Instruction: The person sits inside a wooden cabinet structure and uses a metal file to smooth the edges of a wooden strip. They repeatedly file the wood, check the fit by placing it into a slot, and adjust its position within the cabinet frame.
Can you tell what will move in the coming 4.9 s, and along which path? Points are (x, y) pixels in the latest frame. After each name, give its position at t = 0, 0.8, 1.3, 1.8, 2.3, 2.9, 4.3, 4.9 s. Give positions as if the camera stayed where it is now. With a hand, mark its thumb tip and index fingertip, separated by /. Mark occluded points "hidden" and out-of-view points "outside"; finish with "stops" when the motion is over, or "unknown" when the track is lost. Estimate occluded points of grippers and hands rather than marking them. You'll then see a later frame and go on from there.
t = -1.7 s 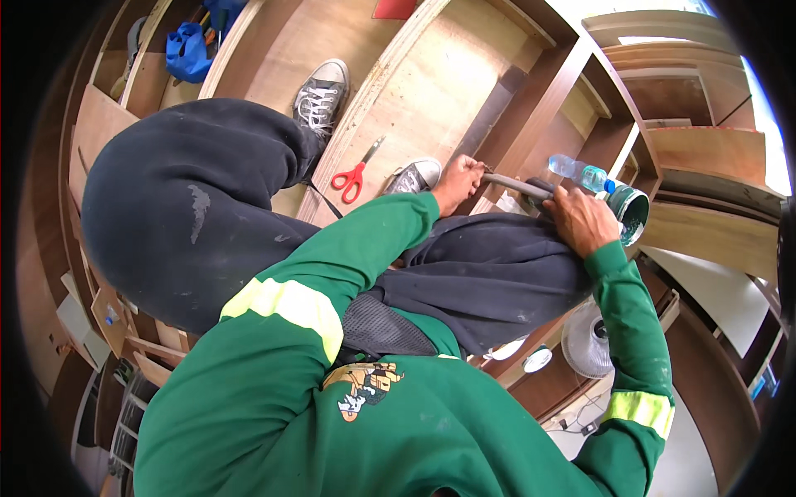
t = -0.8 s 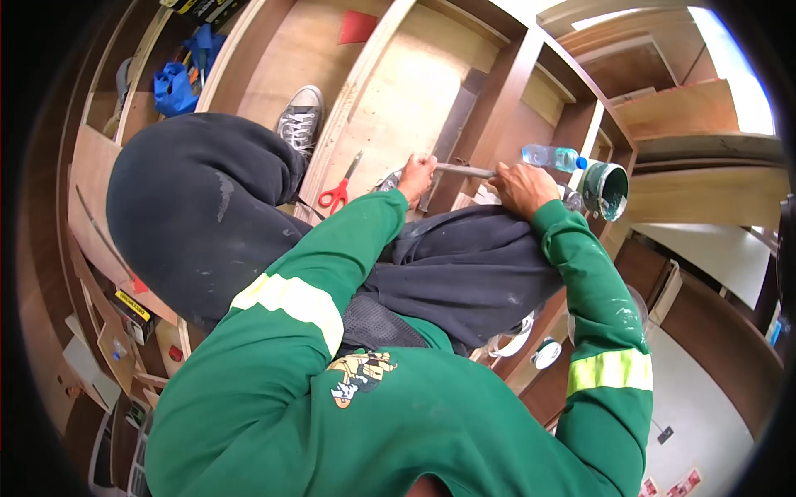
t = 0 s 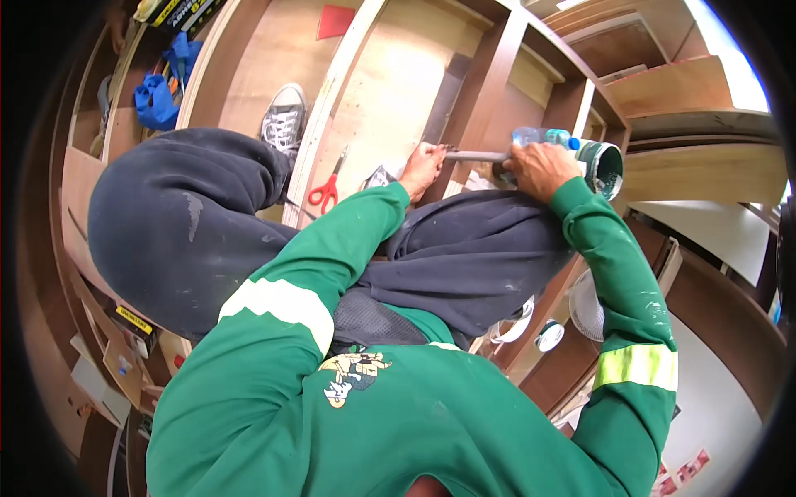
metal file with pale handle: (488, 157) (501, 166) (542, 50) (526, 44) (527, 46) (514, 49) (507, 56) (513, 66)
left hand: (446, 151)/(442, 157) (457, 138)/(453, 145) (480, 27)/(480, 38) (502, 18)/(502, 26) (510, 22)/(505, 28) (507, 30)/(498, 34) (492, 35)/(490, 36) (494, 56)/(496, 49)
right hand: (512, 168)/(524, 163) (524, 175)/(538, 174) (561, 82)/(557, 64) (553, 66)/(538, 47) (555, 68)/(545, 52) (534, 62)/(527, 54) (521, 79)/(514, 59) (528, 94)/(521, 76)

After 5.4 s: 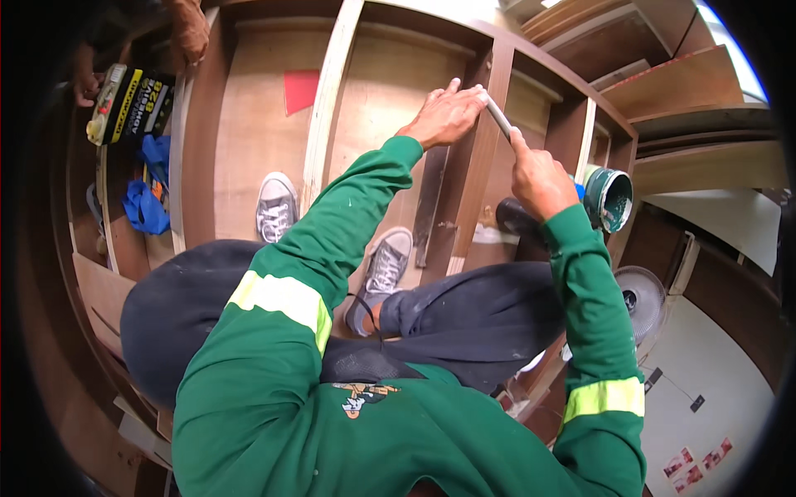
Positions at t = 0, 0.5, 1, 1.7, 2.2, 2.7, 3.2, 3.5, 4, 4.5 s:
metal file with pale handle: (501, 119) (491, 117) (496, 121) (492, 137) (483, 136) (477, 142) (477, 156) (485, 161) (486, 168) (479, 172)
left hand: (478, 103)/(480, 89) (471, 106)/(471, 90) (474, 112)/(476, 94) (474, 132)/(474, 110) (466, 130)/(466, 110) (462, 138)/(463, 120) (462, 152)/(463, 132) (467, 149)/(469, 129) (465, 159)/(466, 139) (462, 166)/(458, 158)
right hand: (519, 162)/(513, 126) (508, 164)/(505, 128) (512, 167)/(508, 129) (511, 190)/(507, 149) (502, 190)/(499, 151) (492, 196)/(491, 161) (491, 210)/(494, 172) (499, 212)/(499, 173) (498, 220)/(498, 182) (495, 225)/(495, 186)

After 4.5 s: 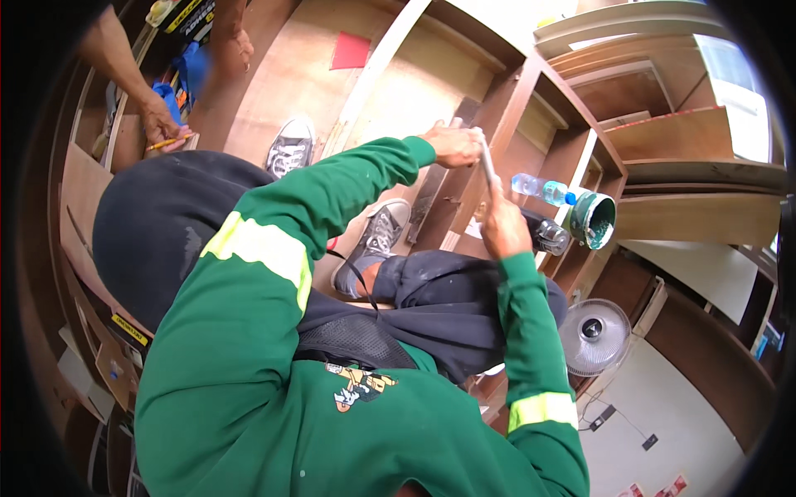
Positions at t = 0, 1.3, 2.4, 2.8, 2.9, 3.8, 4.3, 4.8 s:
metal file with pale handle: (488, 163) (469, 163) (543, 171) (480, 186) (487, 192) (484, 196) (477, 204) (473, 212)
left hand: (473, 155)/(469, 149) (459, 164)/(457, 154) (476, 205)/(466, 185) (465, 143)/(464, 140) (476, 161)/(473, 159) (479, 163)/(472, 162) (468, 171)/(462, 168) (465, 177)/(461, 175)
right hand: (493, 211)/(499, 178) (476, 213)/(480, 182) (538, 209)/(549, 181) (496, 231)/(498, 204) (498, 238)/(498, 211) (493, 245)/(496, 211) (487, 251)/(488, 215) (484, 255)/(486, 221)

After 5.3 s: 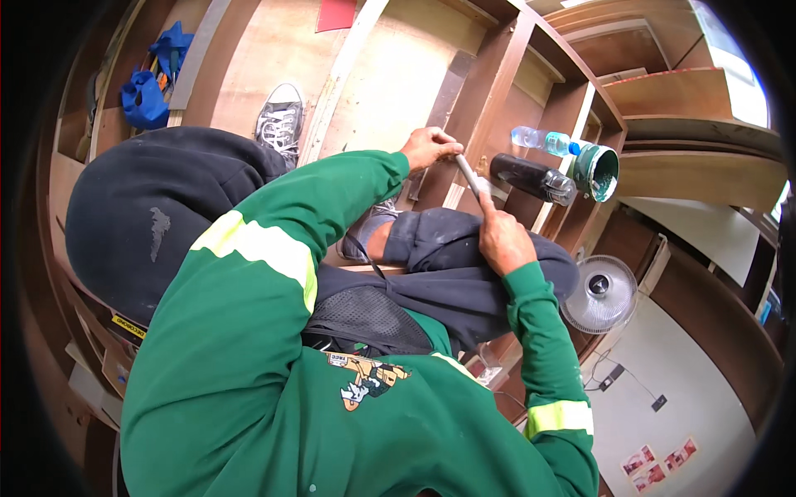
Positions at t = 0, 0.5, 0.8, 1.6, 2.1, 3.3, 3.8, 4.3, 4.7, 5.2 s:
metal file with pale handle: (471, 180) (454, 180) (470, 131) (539, 95) (569, 66) (610, 83) (584, 77) (537, 45) (532, 36) (535, 42)
left hand: (458, 147)/(453, 146) (444, 157)/(438, 157) (456, 117)/(446, 100) (465, 151)/(450, 127) (467, 155)/(450, 126) (462, 157)/(446, 136) (456, 95)/(446, 83) (501, 30)/(496, 32) (495, 27)/(491, 28) (507, 26)/(502, 31)
right hand: (487, 219)/(482, 191) (477, 222)/(471, 194) (487, 168)/(484, 141) (541, 131)/(544, 116) (551, 83)/(542, 80) (604, 99)/(578, 82) (585, 95)/(590, 76) (569, 58)/(554, 47) (557, 44)/(545, 35) (565, 49)/(553, 42)

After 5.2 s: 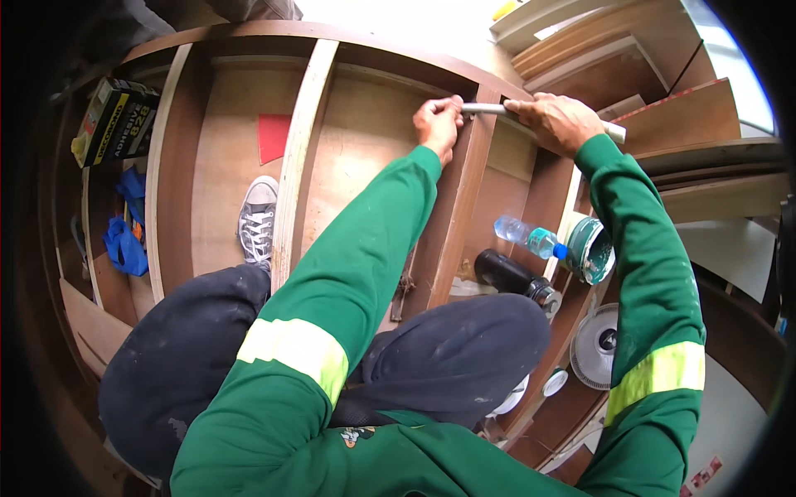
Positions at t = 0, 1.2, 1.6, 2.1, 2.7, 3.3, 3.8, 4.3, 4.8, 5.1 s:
metal file with pale handle: (498, 109) (498, 98) (506, 102) (485, 96) (487, 98) (481, 89) (628, 158) (594, 142) (537, 136) (498, 142)
left hand: (462, 94)/(459, 100) (459, 88)/(457, 96) (466, 90)/(462, 99) (451, 91)/(447, 99) (458, 94)/(452, 101) (440, 81)/(435, 90) (469, 84)/(462, 81) (425, 126)/(408, 111) (457, 165)/(440, 138) (472, 214)/(437, 179)
right hand: (533, 115)/(518, 107) (531, 103)/(513, 95) (537, 103)/(516, 96) (520, 97)/(502, 93) (524, 97)/(507, 91) (513, 85)/(497, 79) (610, 175)/(617, 159) (585, 163)/(594, 147) (548, 169)/(551, 149) (529, 163)/(516, 146)

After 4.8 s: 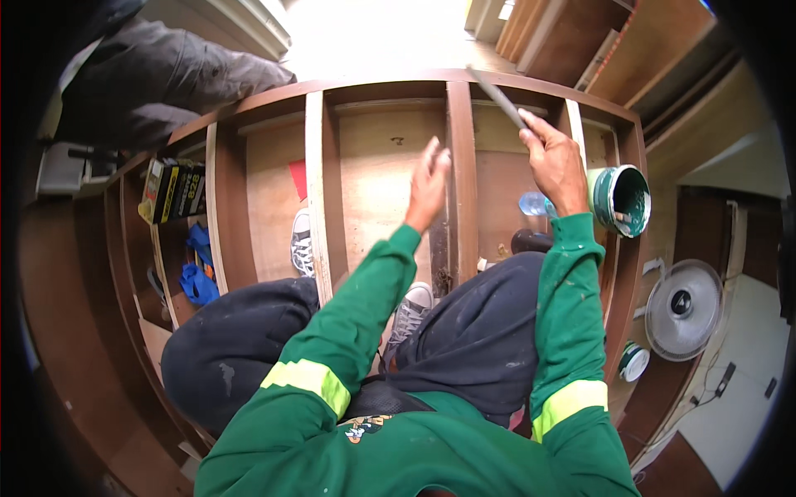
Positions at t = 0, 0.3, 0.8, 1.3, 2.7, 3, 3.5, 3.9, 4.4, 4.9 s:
metal file with pale handle: (507, 108) (481, 127) (466, 108) (468, 80) (471, 109) (469, 145) (462, 147) (466, 141) (467, 147) (493, 215)
left hand: (458, 160)/(442, 142) (490, 201)/(451, 178) (491, 201)/(453, 178) (494, 203)/(457, 179) (505, 206)/(466, 180) (500, 200)/(458, 186) (505, 234)/(461, 209) (502, 233)/(458, 208) (455, 180)/(433, 159) (469, 226)/(465, 202)
right hand: (529, 133)/(527, 115) (514, 135)/(499, 125) (488, 88)/(481, 91) (485, 59)/(477, 62) (495, 107)/(484, 106) (505, 145)/(487, 137) (507, 152)/(480, 141) (505, 148)/(483, 141) (502, 151)/(480, 136) (540, 220)/(512, 205)

